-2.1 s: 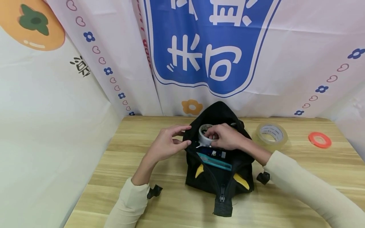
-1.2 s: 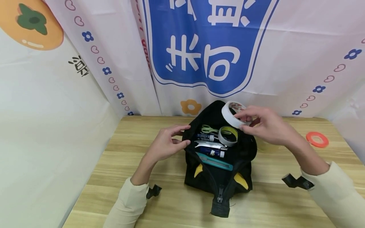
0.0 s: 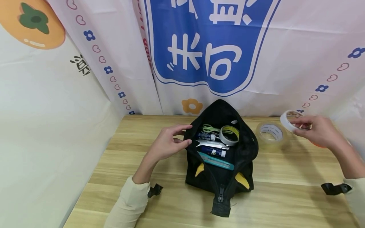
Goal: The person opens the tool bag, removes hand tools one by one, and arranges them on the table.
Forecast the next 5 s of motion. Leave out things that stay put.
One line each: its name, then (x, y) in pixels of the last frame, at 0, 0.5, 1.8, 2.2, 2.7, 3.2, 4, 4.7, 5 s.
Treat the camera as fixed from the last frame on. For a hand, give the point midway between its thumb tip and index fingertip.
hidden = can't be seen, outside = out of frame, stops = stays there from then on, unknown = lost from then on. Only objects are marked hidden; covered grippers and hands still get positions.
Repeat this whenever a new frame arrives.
white tape roll with red-printed core: (293, 122) (294, 126) (293, 132) stops
right hand: (286, 126) (287, 131) (278, 127) (266, 122) (251, 119) (231, 122) (208, 133) (207, 140) (206, 139)

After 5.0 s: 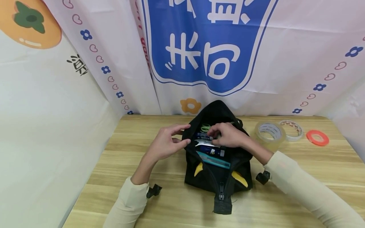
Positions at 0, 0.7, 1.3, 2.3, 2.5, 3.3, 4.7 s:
white tape roll with yellow core: hidden (223, 139) (223, 140) (218, 134) (218, 133) (243, 130) (295, 150)
right hand: (204, 139) (208, 139) (210, 143) (210, 141) (212, 140) (241, 137) (288, 155)

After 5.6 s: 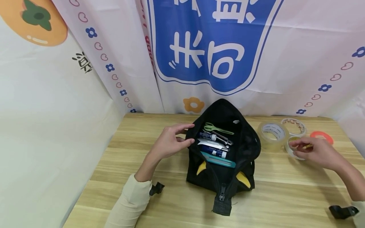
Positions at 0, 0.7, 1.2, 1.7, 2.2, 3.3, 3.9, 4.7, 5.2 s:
blue glue stick with white end: (214, 151) (214, 151) (214, 151) (214, 151) (214, 151) (211, 151) (212, 150) (222, 135) (246, 131)
right hand: (286, 149) (263, 131) (244, 127) (224, 128) (212, 134) (207, 151) (209, 149) (218, 135) (242, 132)

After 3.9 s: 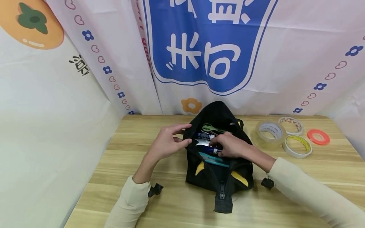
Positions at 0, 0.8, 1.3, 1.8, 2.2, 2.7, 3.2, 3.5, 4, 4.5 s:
blue glue stick with white end: (211, 150) (220, 135) (244, 130) (268, 139) (275, 149) (271, 158) (267, 164) (267, 165) (262, 167) (262, 167)
right hand: (208, 149) (217, 135) (240, 131) (263, 137) (269, 146) (263, 156) (259, 161) (259, 162) (262, 155) (263, 136)

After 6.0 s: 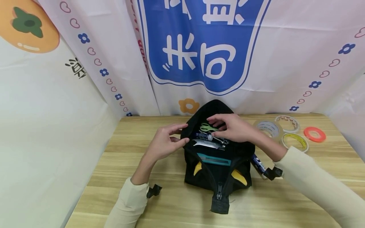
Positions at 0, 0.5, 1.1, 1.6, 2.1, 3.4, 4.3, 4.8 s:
blue glue stick with white end: (204, 136) (204, 136) (203, 136) (206, 133) (215, 130) (269, 141) (270, 159) (268, 162)
right hand: (205, 127) (198, 132) (198, 135) (200, 134) (212, 132) (265, 143) (266, 161) (264, 164)

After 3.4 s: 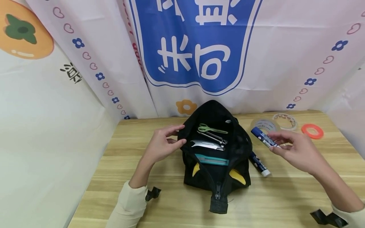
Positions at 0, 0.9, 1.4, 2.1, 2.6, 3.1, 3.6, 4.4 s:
blue glue stick with white end: (266, 139) (267, 158) (266, 161) (265, 155) stops
right hand: (262, 142) (264, 160) (263, 162) (261, 151) (254, 137) (235, 130) (218, 129) (200, 137)

